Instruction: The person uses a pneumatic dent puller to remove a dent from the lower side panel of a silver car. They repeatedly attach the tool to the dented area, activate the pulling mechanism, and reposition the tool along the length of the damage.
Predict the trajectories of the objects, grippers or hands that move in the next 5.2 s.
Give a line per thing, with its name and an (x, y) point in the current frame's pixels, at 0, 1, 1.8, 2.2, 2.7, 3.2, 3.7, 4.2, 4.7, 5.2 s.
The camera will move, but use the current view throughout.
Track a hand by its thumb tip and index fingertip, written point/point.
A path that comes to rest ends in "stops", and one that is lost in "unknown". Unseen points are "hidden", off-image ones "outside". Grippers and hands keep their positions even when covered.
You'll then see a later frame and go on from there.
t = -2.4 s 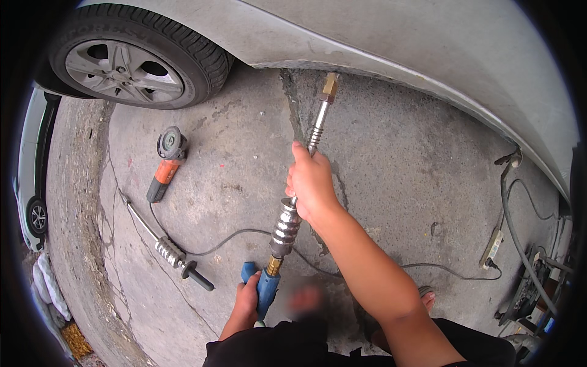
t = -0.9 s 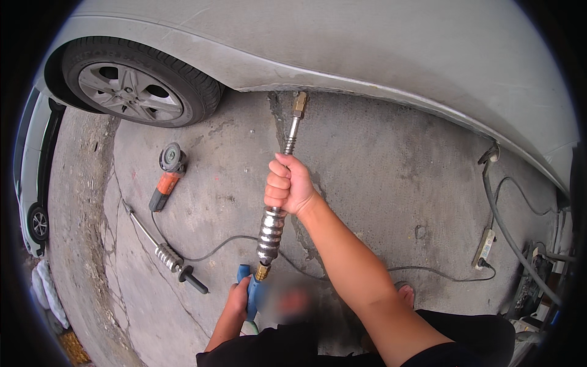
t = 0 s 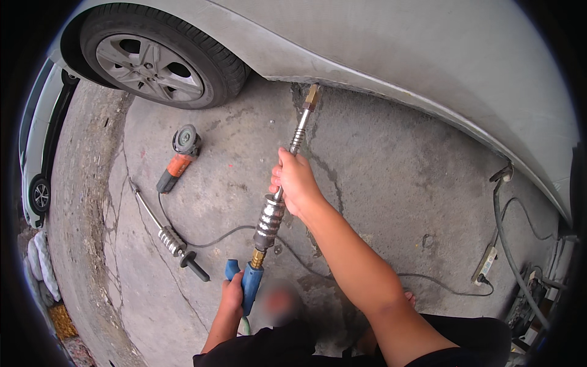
dent puller with blue handle: (271, 216) (274, 216) (285, 220) (291, 237) (304, 258) (259, 207) (258, 214) stops
left hand: (239, 271)/(245, 279) (240, 265)/(252, 273) (254, 271)/(263, 278) (236, 273)/(230, 280) (240, 260)/(236, 261) (216, 247)/(207, 254) (228, 263)/(228, 273) (232, 265)/(234, 275) (226, 264)/(228, 274) (225, 258)/(233, 271)
right hand: (279, 150)/(283, 163) (262, 176)/(267, 185) (289, 143)/(300, 164) (313, 178)/(316, 193) (337, 214)/(339, 227) (281, 158)/(277, 170) (264, 157)/(265, 171) (264, 158)/(265, 170) (259, 157)/(261, 165) (246, 181)/(251, 187)

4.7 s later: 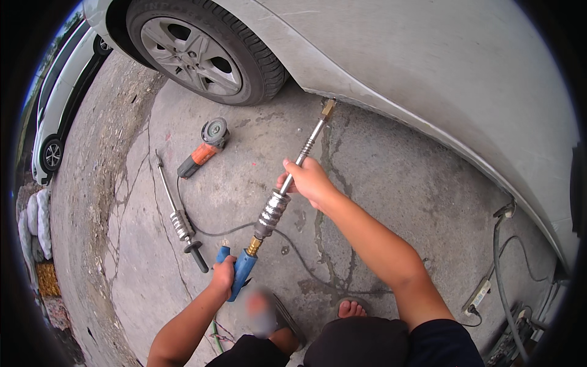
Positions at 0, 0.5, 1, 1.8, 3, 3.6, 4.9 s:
dent puller with blue handle: (272, 211) (272, 215) (283, 217) (282, 218) (297, 225) (299, 236) (300, 220)
left hand: (232, 256)/(231, 266) (232, 250)/(237, 264) (241, 257)/(241, 270) (245, 264)/(251, 276) (253, 274)/(248, 279) (251, 282)/(245, 283) (260, 269)/(251, 273)
right hand: (285, 161)/(286, 168) (269, 180)/(273, 187) (300, 153)/(307, 170) (298, 156)/(300, 166) (300, 181)/(299, 187) (316, 169)/(316, 185) (316, 151)/(310, 168)

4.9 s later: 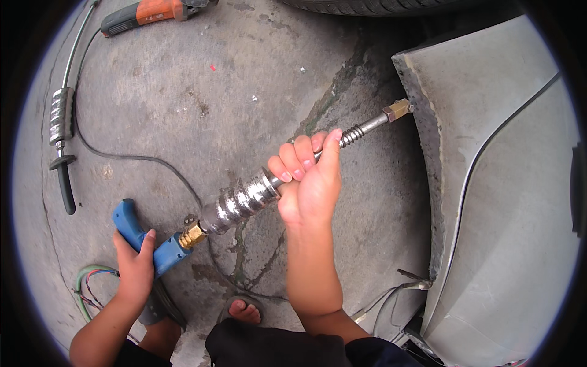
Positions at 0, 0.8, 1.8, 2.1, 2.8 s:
right hand: (343, 133)/(316, 147) (341, 137)/(318, 151) (350, 131)/(329, 165) (333, 129)/(320, 158) (340, 132)/(323, 155)

